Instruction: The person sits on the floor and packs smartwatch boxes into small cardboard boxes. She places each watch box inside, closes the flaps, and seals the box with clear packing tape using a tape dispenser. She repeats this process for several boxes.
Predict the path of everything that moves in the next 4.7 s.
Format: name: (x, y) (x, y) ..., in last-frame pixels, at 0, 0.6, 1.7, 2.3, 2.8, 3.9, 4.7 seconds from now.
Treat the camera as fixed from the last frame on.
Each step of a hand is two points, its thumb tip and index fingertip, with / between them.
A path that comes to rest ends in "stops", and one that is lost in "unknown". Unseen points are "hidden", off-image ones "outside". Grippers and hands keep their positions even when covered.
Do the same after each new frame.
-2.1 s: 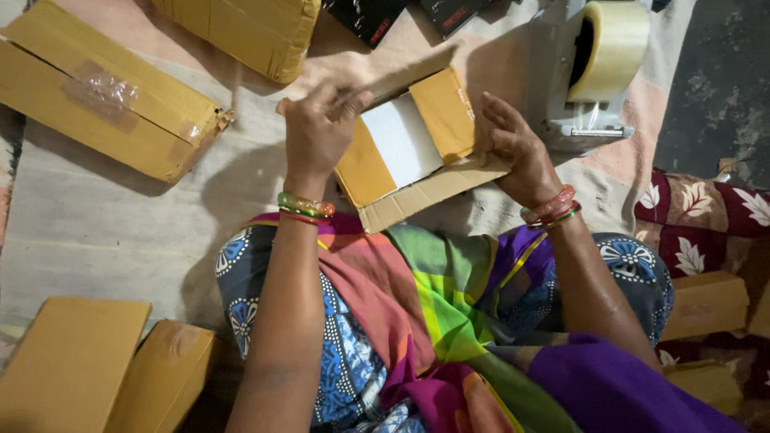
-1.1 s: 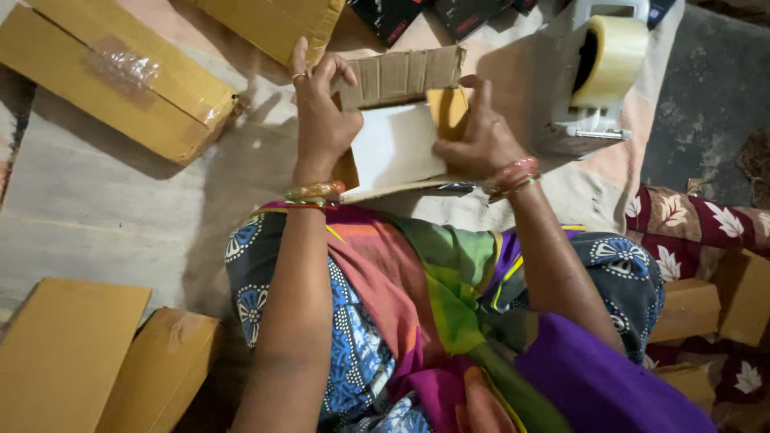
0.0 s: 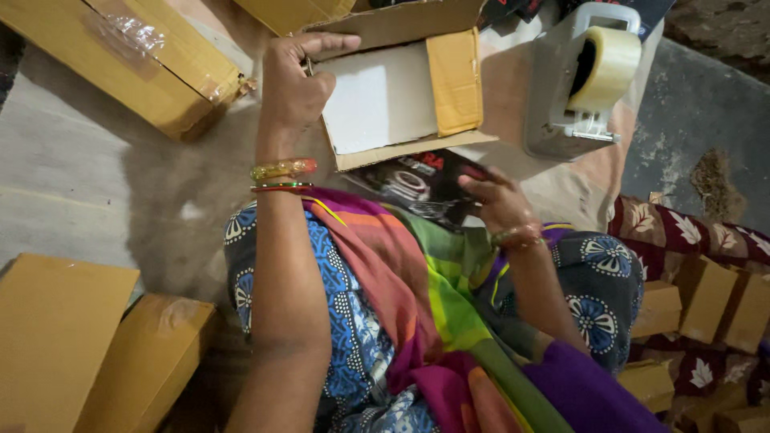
small brown cardboard box: (401, 87) (426, 120) (429, 137) (427, 144) (427, 139) (417, 148) (413, 133)
black ULTRA smartwatch box: (419, 183) (603, 134) (443, 132) (433, 141) (427, 147) (404, 137) (414, 138)
left hand: (323, 76)/(353, 39) (377, 118)/(400, 79) (397, 138)/(411, 95) (409, 140)/(404, 113) (386, 134)/(390, 108) (451, 112)/(451, 104) (440, 183)/(465, 122)
right hand: (467, 179)/(465, 169) (669, 140)/(687, 131) (481, 98)/(491, 92) (492, 127)/(489, 119) (513, 154)/(526, 112) (494, 167)/(494, 135) (479, 152)/(484, 116)

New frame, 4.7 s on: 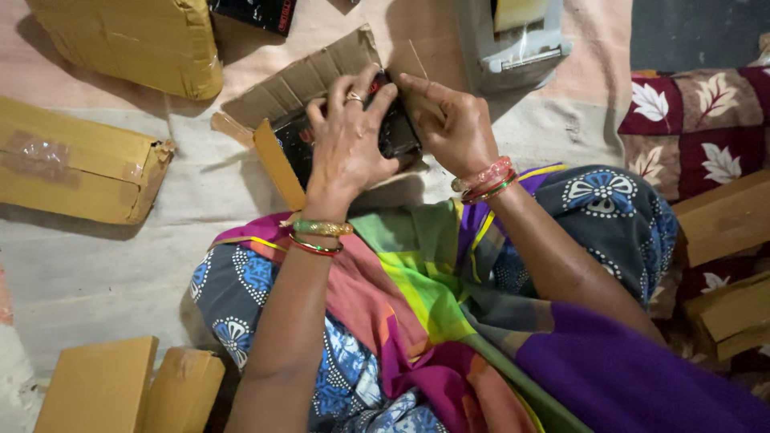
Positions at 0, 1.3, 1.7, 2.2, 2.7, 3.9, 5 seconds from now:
small brown cardboard box: (337, 126) (347, 139) (346, 139) (349, 141) (361, 89) (351, 84) (346, 83)
black ULTRA smartwatch box: (343, 130) (345, 148) (345, 137) (346, 130) hidden hidden hidden
left hand: (396, 162)/(392, 88) (339, 128)/(309, 128) (324, 195)/(312, 159) (306, 181)/(279, 106) (320, 129)/(315, 69) (397, 141)/(371, 25) (416, 127)/(385, 33)
right hand: (420, 116)/(406, 74) (412, 115)/(405, 118) (414, 161)/(406, 128) (406, 145)/(426, 46) (425, 109)/(433, 39) (423, 99)/(422, 62) (574, 39)/(574, 52)

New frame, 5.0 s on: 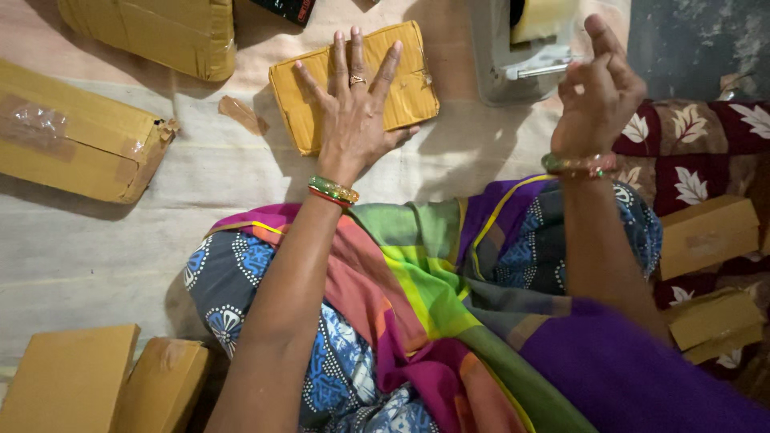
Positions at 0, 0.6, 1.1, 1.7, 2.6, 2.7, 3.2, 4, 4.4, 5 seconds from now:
small brown cardboard box: (354, 88) (354, 86) (370, 88) (377, 88) (381, 89) (376, 90) (380, 95) (385, 87) stops
left hand: (421, 135)/(395, 41) (395, 104)/(365, 23) (362, 105)/(314, 27) (359, 101)/(316, 34) (358, 103)/(320, 47) (357, 103)/(318, 49) (358, 107)/(320, 56) (350, 111)/(318, 48) (349, 109)/(317, 51) (327, 115)/(311, 49)
right hand: (580, 58)/(580, 71) (558, 91)/(566, 96) (445, 102)/(448, 92) (411, 79)/(421, 63) (333, 42)/outside (349, 29)/outside (414, 7)/outside (604, 27)/(607, 37) (621, 79)/(633, 59) (613, 100)/(614, 104)

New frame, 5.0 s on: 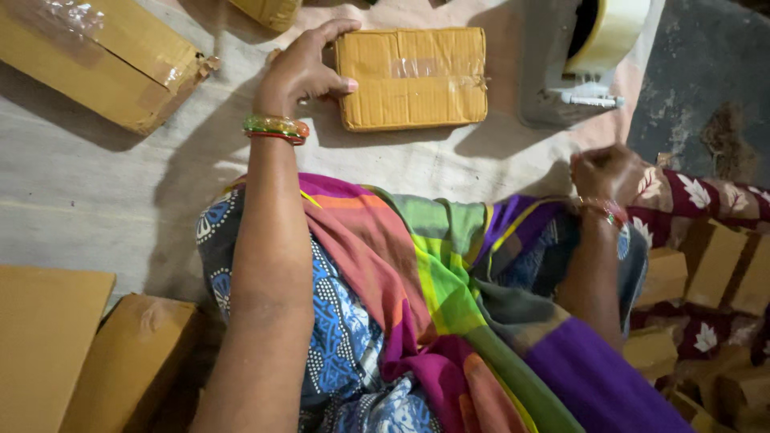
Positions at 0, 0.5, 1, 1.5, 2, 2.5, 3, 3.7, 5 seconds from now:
small brown cardboard box: (411, 79) (416, 79) (416, 84) (414, 80) (414, 80) (409, 81) (395, 102) (396, 87) (440, 120)
left hand: (352, 90)/(356, 23) (357, 93)/(364, 27) (346, 83)/(367, 30) (348, 94)/(356, 35) (357, 99)/(339, 47) (360, 94)/(341, 41) (415, 79)/(398, 19) (550, 95)/(587, 57) (441, 119)/(450, 57)
right hand: (589, 144)/(591, 147) (402, 88)/(408, 79) (371, 90)/(388, 25) (361, 60)/outside (354, 33)/outside (466, 38)/outside (582, 113)/(590, 110) (563, 122)/(563, 128) (563, 173)/(581, 161)

